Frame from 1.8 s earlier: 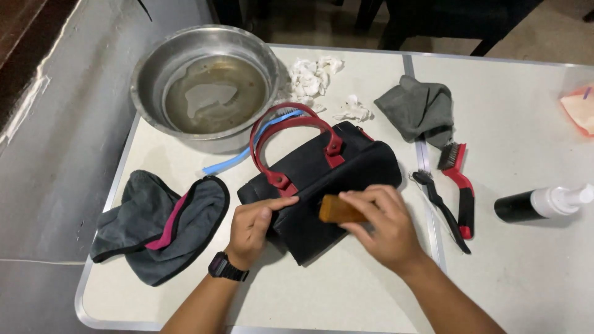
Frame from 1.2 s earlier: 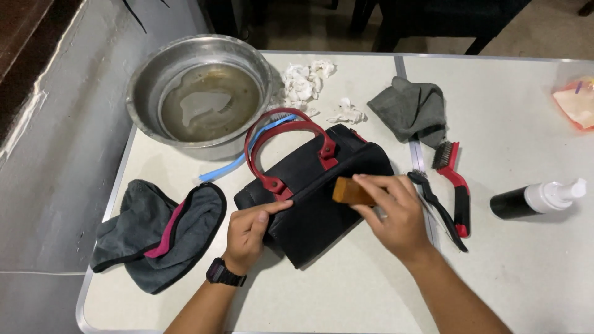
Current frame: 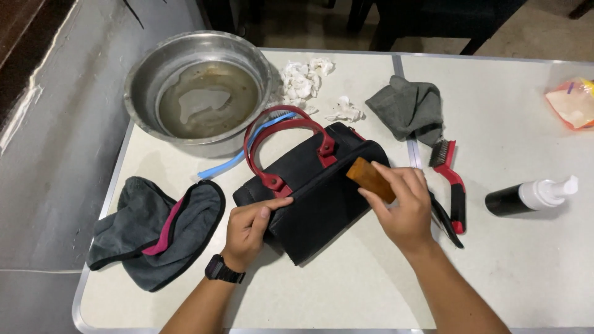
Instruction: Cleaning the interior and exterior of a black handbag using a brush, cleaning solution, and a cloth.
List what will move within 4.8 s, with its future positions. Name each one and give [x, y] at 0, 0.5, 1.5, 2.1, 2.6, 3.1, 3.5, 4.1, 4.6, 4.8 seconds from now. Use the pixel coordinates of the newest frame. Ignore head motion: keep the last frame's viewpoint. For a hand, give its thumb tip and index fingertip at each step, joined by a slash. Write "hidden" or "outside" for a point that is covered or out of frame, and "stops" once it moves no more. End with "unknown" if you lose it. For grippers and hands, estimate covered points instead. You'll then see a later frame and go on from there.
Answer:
black handbag with red handles: [311, 187] [311, 187] [311, 191] [311, 191] [307, 198] [293, 203] [288, 192] [286, 182] [306, 174] [301, 182]
wooden brush with black bristles: [371, 180] [377, 183] [383, 216] [381, 256] [415, 260] stops
plain gray cloth: [407, 109] [407, 109] [407, 109] [407, 109] [397, 109] [343, 159] [317, 204] [350, 185] [318, 198] [341, 182]
left hand: [266, 208]/[288, 202] [265, 208]/[287, 202] [264, 205]/[291, 200] [278, 212]/[291, 201] [274, 213]/[286, 204] [256, 201]/[272, 192] [257, 198]/[269, 192] [276, 203]/[284, 196] [265, 203]/[275, 207] [270, 203]/[278, 198]
right hand: [362, 188]/[375, 164] [359, 192]/[373, 166] [378, 217]/[383, 189] [386, 259]/[387, 234] [391, 136]/[395, 106] [362, 196]/[350, 170] [322, 246]/[298, 215] [322, 223]/[324, 208] [295, 249]/[290, 209] [322, 203]/[332, 164]

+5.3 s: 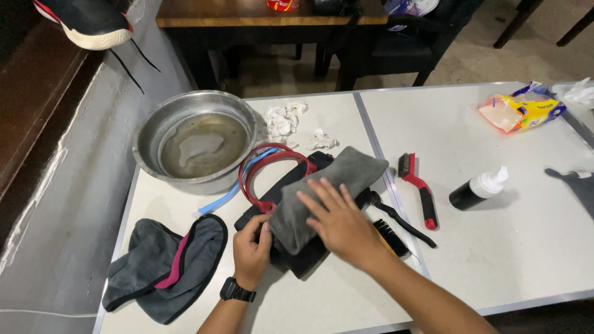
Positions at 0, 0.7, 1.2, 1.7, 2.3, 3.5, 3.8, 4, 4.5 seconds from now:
black handbag with red handles: [292, 204] [294, 196] [291, 208] [294, 198] [288, 197] [290, 204] [300, 210] stops
plain gray cloth: [320, 195] [308, 216] [332, 203] [313, 220] [315, 226] [324, 196] [308, 203] [299, 209] [304, 199]
left hand: [267, 224]/[275, 222] [267, 223]/[272, 233] [268, 224]/[278, 224] [280, 237]/[282, 218] [276, 231]/[281, 232] [277, 232]/[280, 224] [279, 232]/[278, 223] [279, 231]/[272, 206] [278, 233]/[273, 204]
right hand: [307, 220]/[297, 192] [314, 257]/[293, 233] [338, 238]/[326, 221] [298, 293]/[295, 247] [293, 302]/[300, 249] [300, 222]/[300, 186] [284, 200]/[301, 204] [272, 210]/[292, 219] [276, 202]/[316, 208]

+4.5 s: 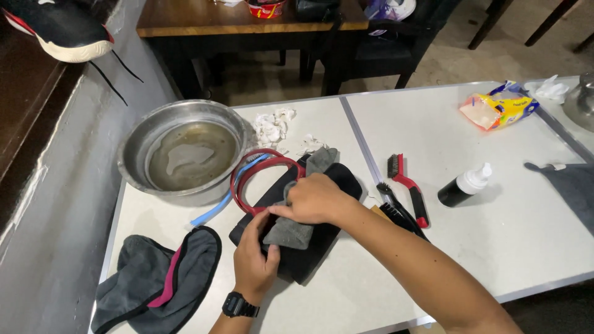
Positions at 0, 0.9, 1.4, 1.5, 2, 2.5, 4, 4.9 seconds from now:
black handbag with red handles: [297, 219] [291, 217] [285, 213] [286, 211] [284, 202] [284, 199] [271, 194] [273, 199]
plain gray cloth: [299, 206] [310, 207] [312, 207] [312, 207] [315, 210] [314, 213] [301, 207] [322, 182]
left hand: [275, 241]/[267, 212] [251, 227]/[238, 209] [256, 237]/[260, 220] [256, 231]/[261, 218] [248, 218]/[260, 204] [252, 202]/[260, 191] [230, 222]/[240, 235] [229, 215]/[233, 252]
right hand: [270, 209]/[311, 213] [310, 197]/[325, 208] [319, 218]/[322, 220] [317, 223]/[320, 224] [312, 243]/[311, 229] [303, 254]/[297, 214] [285, 235]/[285, 205] [310, 196]/[312, 181]

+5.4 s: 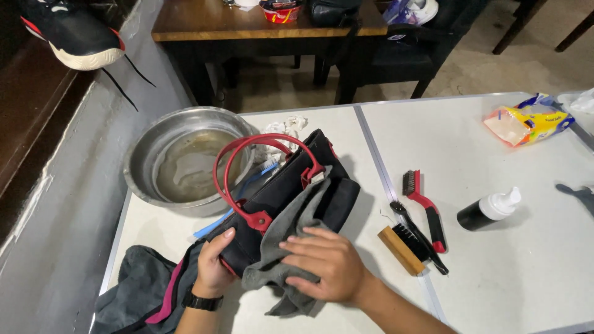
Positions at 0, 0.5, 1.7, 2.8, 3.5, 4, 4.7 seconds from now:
black handbag with red handles: [278, 202] [271, 212] [275, 211] [272, 211] [274, 209] [274, 210] [277, 216]
plain gray cloth: [292, 243] [315, 217] [318, 217] [317, 219] [317, 221] [317, 221] [325, 220]
left hand: [232, 229]/[239, 253] [231, 228]/[244, 240] [235, 233]/[241, 269] [239, 236]/[248, 271] stops
right hand: [284, 278]/[284, 263] [295, 258]/[296, 229] [297, 247]/[299, 220] [300, 246]/[300, 223] [300, 242]/[299, 224] [300, 242]/[299, 224] [302, 244]/[310, 216]

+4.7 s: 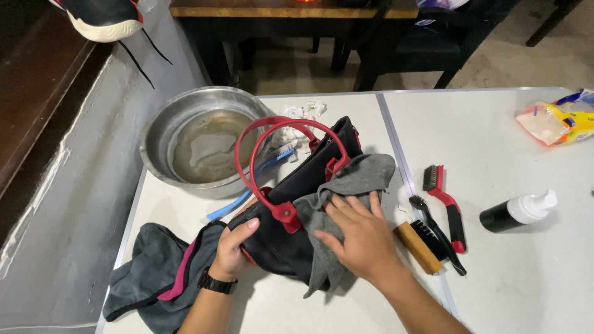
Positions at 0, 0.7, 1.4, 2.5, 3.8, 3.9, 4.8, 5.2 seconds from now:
black handbag with red handles: [292, 204] [284, 208] [296, 199] [302, 217] [305, 193] [302, 192] [297, 189] [290, 204]
plain gray cloth: [342, 212] [315, 205] [333, 219] [360, 216] [293, 232] [290, 232] [319, 234] [331, 205]
left hand: [256, 222]/[262, 258] [258, 224]/[274, 190] [246, 217]/[264, 192] [238, 222]/[264, 201] [228, 209]/[258, 193] [222, 211]/[261, 195] [249, 212]/[263, 188] [250, 219]/[266, 188]
right hand: [316, 234]/[326, 206] [283, 203]/[295, 160] [306, 236]/[317, 218] [344, 208]/[345, 197] [255, 311]/[259, 248] [249, 309]/[254, 242] [294, 268]/[296, 241] [303, 235]/[304, 195]

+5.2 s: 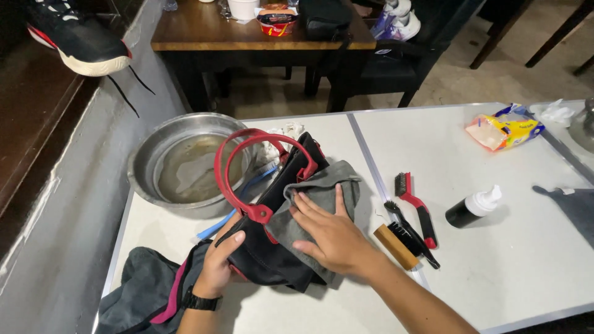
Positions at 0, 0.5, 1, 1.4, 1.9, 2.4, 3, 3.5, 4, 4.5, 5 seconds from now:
black handbag with red handles: [278, 215] [272, 219] [275, 209] [281, 213] [280, 213] [282, 215] [282, 219] [284, 225] stops
plain gray cloth: [316, 213] [314, 211] [318, 216] [329, 222] [325, 237] [319, 248] [315, 250] [303, 219] [304, 217] [304, 227] [303, 223]
left hand: [242, 232]/[255, 203] [246, 235]/[254, 202] [232, 232]/[244, 210] [235, 232]/[247, 209] [237, 233]/[247, 207] [235, 232]/[250, 210] [235, 233]/[249, 211] [238, 236]/[252, 210] [244, 237]/[261, 208] stops
right hand: [292, 243]/[290, 207] [292, 242]/[283, 199] [292, 234]/[287, 222] [353, 208]/[335, 198] [313, 220]/[316, 190] [298, 244]/[304, 220] [298, 241]/[304, 232] [292, 213]/[280, 196] [292, 210]/[285, 186] [298, 223]/[281, 207] [293, 226]/[289, 213]

